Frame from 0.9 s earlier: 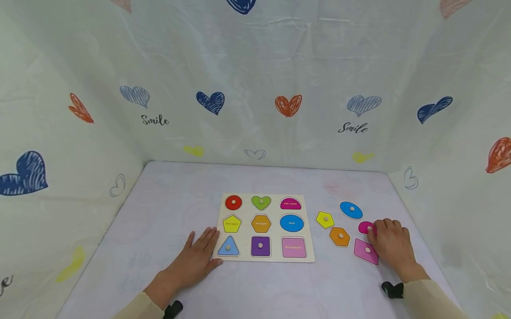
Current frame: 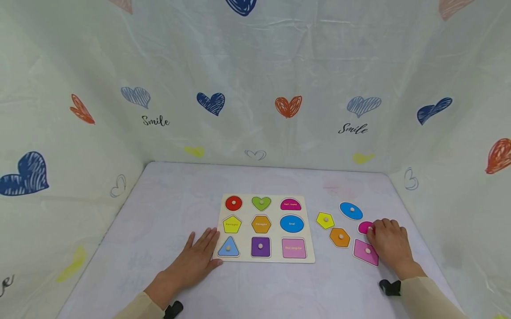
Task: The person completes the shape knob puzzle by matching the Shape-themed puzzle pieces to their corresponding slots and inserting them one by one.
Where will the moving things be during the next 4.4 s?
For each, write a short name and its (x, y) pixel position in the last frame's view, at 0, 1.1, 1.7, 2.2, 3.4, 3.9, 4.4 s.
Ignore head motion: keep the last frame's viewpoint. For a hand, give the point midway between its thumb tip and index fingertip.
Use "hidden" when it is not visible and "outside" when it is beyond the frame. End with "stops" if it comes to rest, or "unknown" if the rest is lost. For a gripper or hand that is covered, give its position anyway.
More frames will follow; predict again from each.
magenta half-round puzzle piece: (368, 228) (350, 215) (316, 202) (295, 201) (290, 204) stops
right hand: (372, 234) (355, 220) (319, 205) (298, 203) (290, 204) stops

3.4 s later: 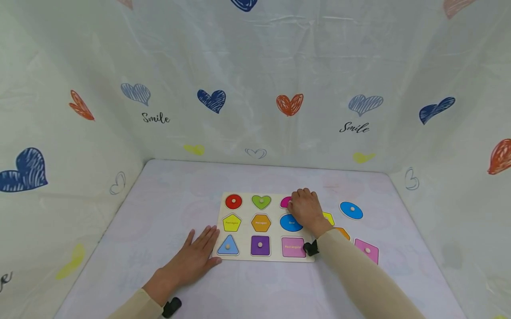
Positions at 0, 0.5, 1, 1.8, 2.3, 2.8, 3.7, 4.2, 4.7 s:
right hand: (290, 203) (290, 203) (290, 204) (289, 203) (291, 203) (307, 203) (334, 212) (330, 218) (327, 220)

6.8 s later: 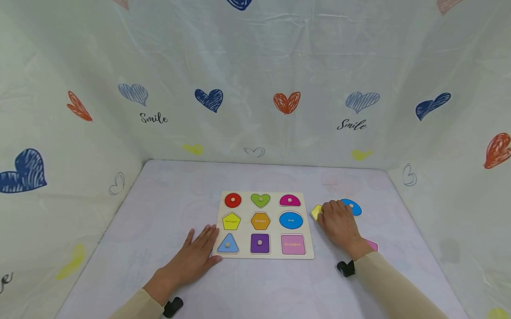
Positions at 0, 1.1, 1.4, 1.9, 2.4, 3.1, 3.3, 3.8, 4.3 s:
yellow pentagon puzzle piece: (319, 213) (296, 208) (281, 208) (258, 212) (241, 216) (231, 221) stops
right hand: (323, 216) (297, 210) (282, 209) (259, 214) (242, 217) (230, 218) stops

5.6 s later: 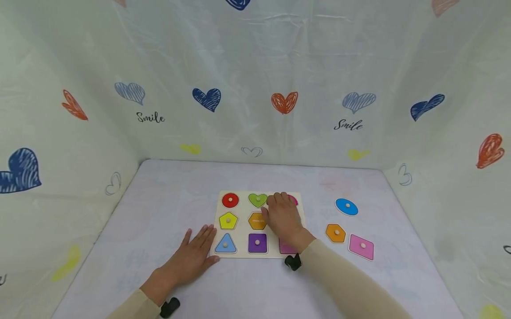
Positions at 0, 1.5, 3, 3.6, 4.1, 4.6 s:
orange hexagon puzzle piece: (335, 233) (335, 233) (313, 220) (284, 216) (264, 218) (259, 220)
right hand: (265, 209) (339, 234) (314, 222) (286, 216) (267, 218) (259, 219)

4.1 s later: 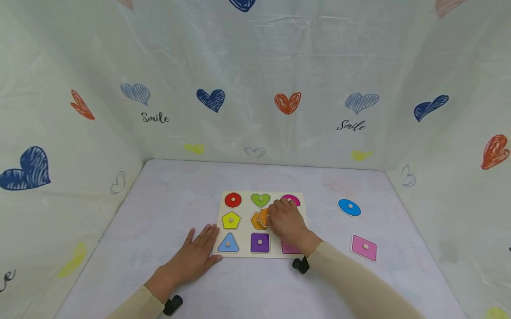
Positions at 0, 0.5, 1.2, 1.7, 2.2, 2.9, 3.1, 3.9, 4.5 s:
right hand: (269, 218) (262, 219) (260, 221) (260, 220) (263, 217) (274, 208) (280, 208) (339, 200) (352, 208)

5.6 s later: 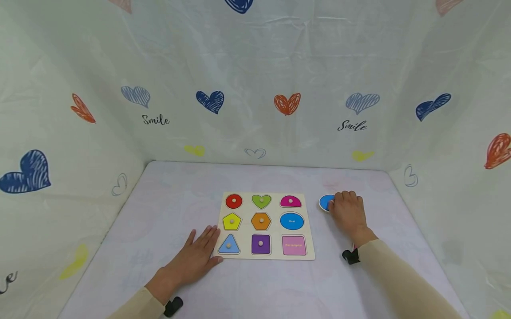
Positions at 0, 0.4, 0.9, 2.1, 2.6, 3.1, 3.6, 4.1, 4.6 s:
blue oval puzzle piece: (330, 203) (315, 206) (300, 211) (291, 220) stops
right hand: (335, 205) (319, 208) (303, 213) (293, 221) (293, 221) (292, 221) (294, 220) (312, 220) (347, 232)

